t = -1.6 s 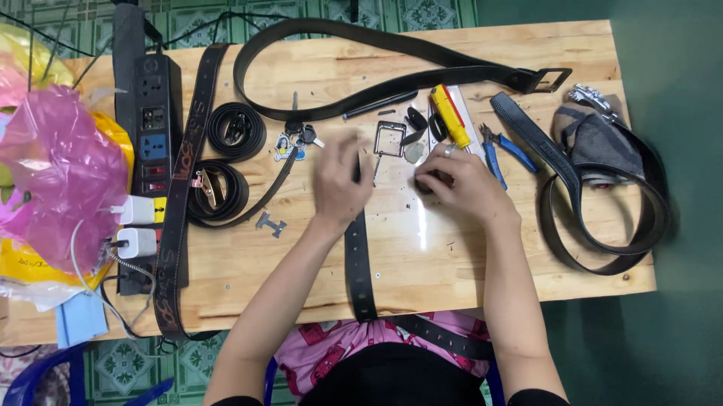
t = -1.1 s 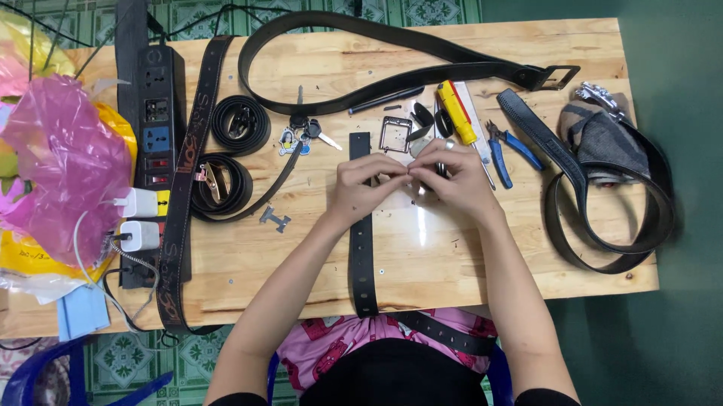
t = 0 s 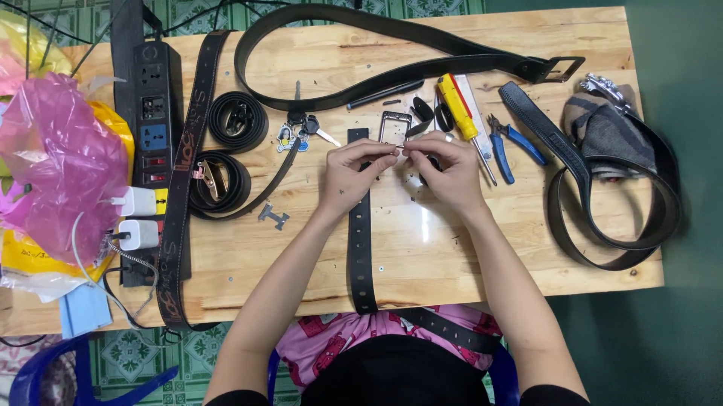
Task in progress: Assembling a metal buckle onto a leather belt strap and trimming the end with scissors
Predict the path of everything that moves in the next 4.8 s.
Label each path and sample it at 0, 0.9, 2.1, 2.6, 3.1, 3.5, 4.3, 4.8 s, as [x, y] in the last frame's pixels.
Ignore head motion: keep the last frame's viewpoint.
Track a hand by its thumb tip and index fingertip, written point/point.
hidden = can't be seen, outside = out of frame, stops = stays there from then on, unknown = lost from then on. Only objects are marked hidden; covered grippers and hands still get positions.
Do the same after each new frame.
yellow and red screwdriver: [460, 111] [460, 111] [492, 95] [486, 114] [480, 112] [480, 115] [479, 122] [484, 123]
small thin metal pin: [400, 148] [398, 152] hidden [391, 143] [391, 141] [390, 141] [382, 140] [382, 138]
left hand: [397, 156]/[396, 147] [402, 159]/[402, 153] [382, 145]/[385, 146] [381, 142]/[383, 141] [381, 141]/[383, 142] [380, 140]/[382, 141] [380, 138]/[380, 137] [383, 138]/[383, 131]
right hand: [410, 151]/[403, 143] [399, 163]/[398, 160] [482, 116]/[499, 103] [474, 114]/[476, 105] [464, 116]/[471, 108] [461, 115]/[472, 110] [457, 115]/[464, 115] [466, 116]/[469, 114]

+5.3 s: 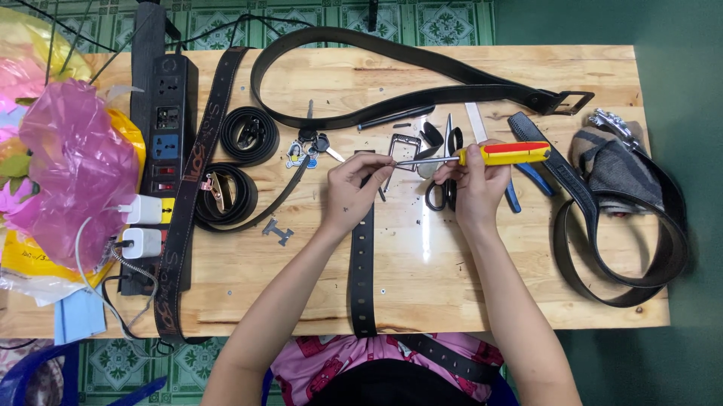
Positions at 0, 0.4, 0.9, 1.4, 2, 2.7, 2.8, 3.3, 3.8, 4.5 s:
right hand: [475, 146]/[480, 142] [473, 145]/[478, 143] [454, 152]/[504, 128] [524, 156]/[510, 125] [533, 144]/[547, 121] [532, 145]/[546, 125] [532, 145]/[543, 126] [529, 143]/[545, 118] stops

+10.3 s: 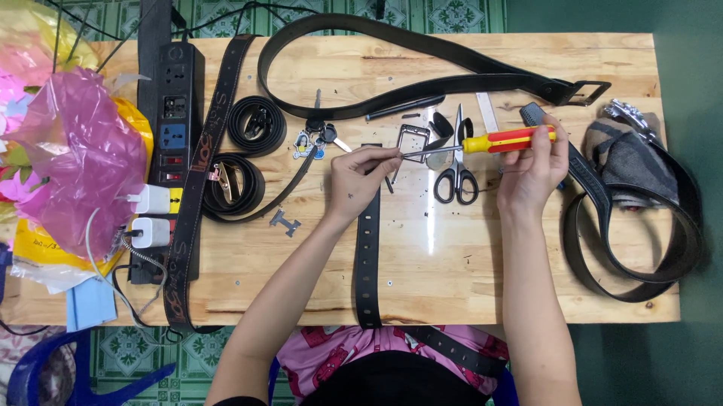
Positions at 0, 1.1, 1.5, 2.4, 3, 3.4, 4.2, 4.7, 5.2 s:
yellow and red screwdriver: [497, 142] [546, 137] [533, 135] [528, 125] stops
black-handled scissors: [458, 164] [458, 164] [458, 164] [458, 164] [459, 166] [471, 164] [410, 179] [397, 173] [397, 173]
left hand: [402, 160]/[398, 148] [384, 157]/[389, 142] [386, 166]/[375, 138] [393, 153]/[386, 136] [376, 167]/[381, 139] [382, 170]/[389, 141] [410, 173]/[409, 155] [394, 152]/[390, 155] [392, 153]/[391, 157]
right hand: [547, 129]/[548, 120] [592, 152]/[596, 149] [577, 141]/[587, 140] [533, 145]/[570, 128] [451, 176]/[471, 160] [470, 175]/[486, 155] [411, 191]/[417, 174] [397, 199]/[408, 170] [422, 168]/[429, 155]

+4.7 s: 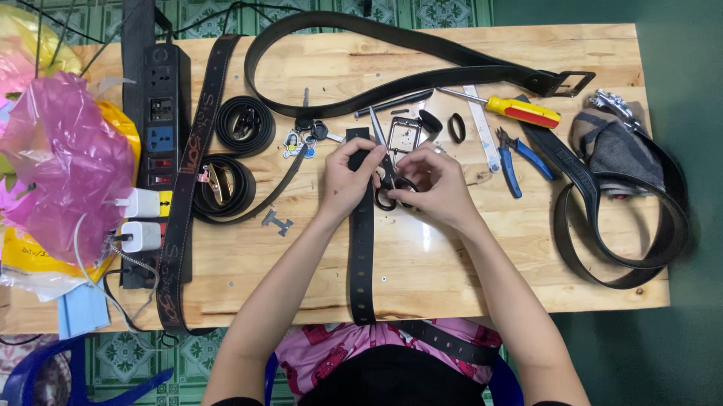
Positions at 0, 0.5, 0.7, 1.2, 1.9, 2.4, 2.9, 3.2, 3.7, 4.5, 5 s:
black-handled scissors: [387, 167] [388, 167] [388, 167] [387, 167] [390, 157] [395, 162] [454, 157] [448, 155] [418, 161] stops
black belt strap with holes: [360, 254] [361, 254] [361, 252] [363, 254] [359, 253] [354, 257] [363, 255] [368, 245] [362, 240] stops
left hand: [383, 146]/[380, 149] [381, 147]/[381, 152] [380, 145]/[380, 150] [381, 146]/[380, 150] [385, 146]/[386, 151] [392, 155]/[393, 154] [383, 173]/[370, 102] [383, 154]/[385, 137] [374, 145]/[376, 129] stops
right hand: [388, 193]/[398, 163] [411, 162]/[418, 148] [409, 164]/[415, 153] [396, 186]/[397, 160] [409, 167]/[401, 160] [408, 167]/[395, 160] [450, 149]/[449, 138] [442, 152]/[442, 145] [425, 158]/[424, 158] stops

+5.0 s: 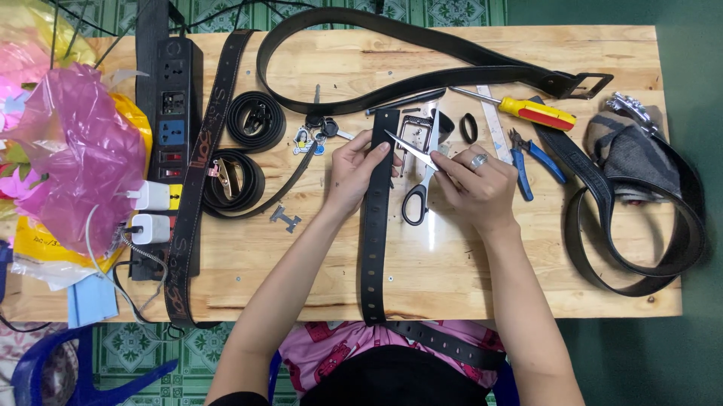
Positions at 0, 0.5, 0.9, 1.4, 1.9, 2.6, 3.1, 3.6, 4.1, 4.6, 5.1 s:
black-handled scissors: [430, 161] [430, 162] [431, 162] [431, 162] [432, 161] [431, 163] [427, 164] [402, 175] [393, 168] stops
black belt strap with holes: [373, 237] [374, 237] [373, 238] [373, 238] [373, 237] [370, 239] [369, 240] [360, 249] [354, 250] stops
left hand: [389, 145]/[392, 132] [389, 146]/[392, 132] [389, 145]/[391, 131] [389, 145]/[393, 131] [389, 145]/[392, 128] [387, 140]/[393, 136] [381, 140]/[386, 132] [372, 147]/[373, 129] [357, 145]/[363, 129] [359, 150]/[366, 134] [360, 151]/[365, 135]
right hand: [436, 161]/[435, 162] [437, 161]/[434, 161] [437, 160]/[435, 162] [437, 160]/[435, 162] [438, 160]/[437, 163] [437, 160]/[437, 164] [434, 164]/[433, 168] [419, 183]/[411, 179] [404, 176]/[406, 171] [416, 173]/[411, 173] [423, 167]/[422, 171]

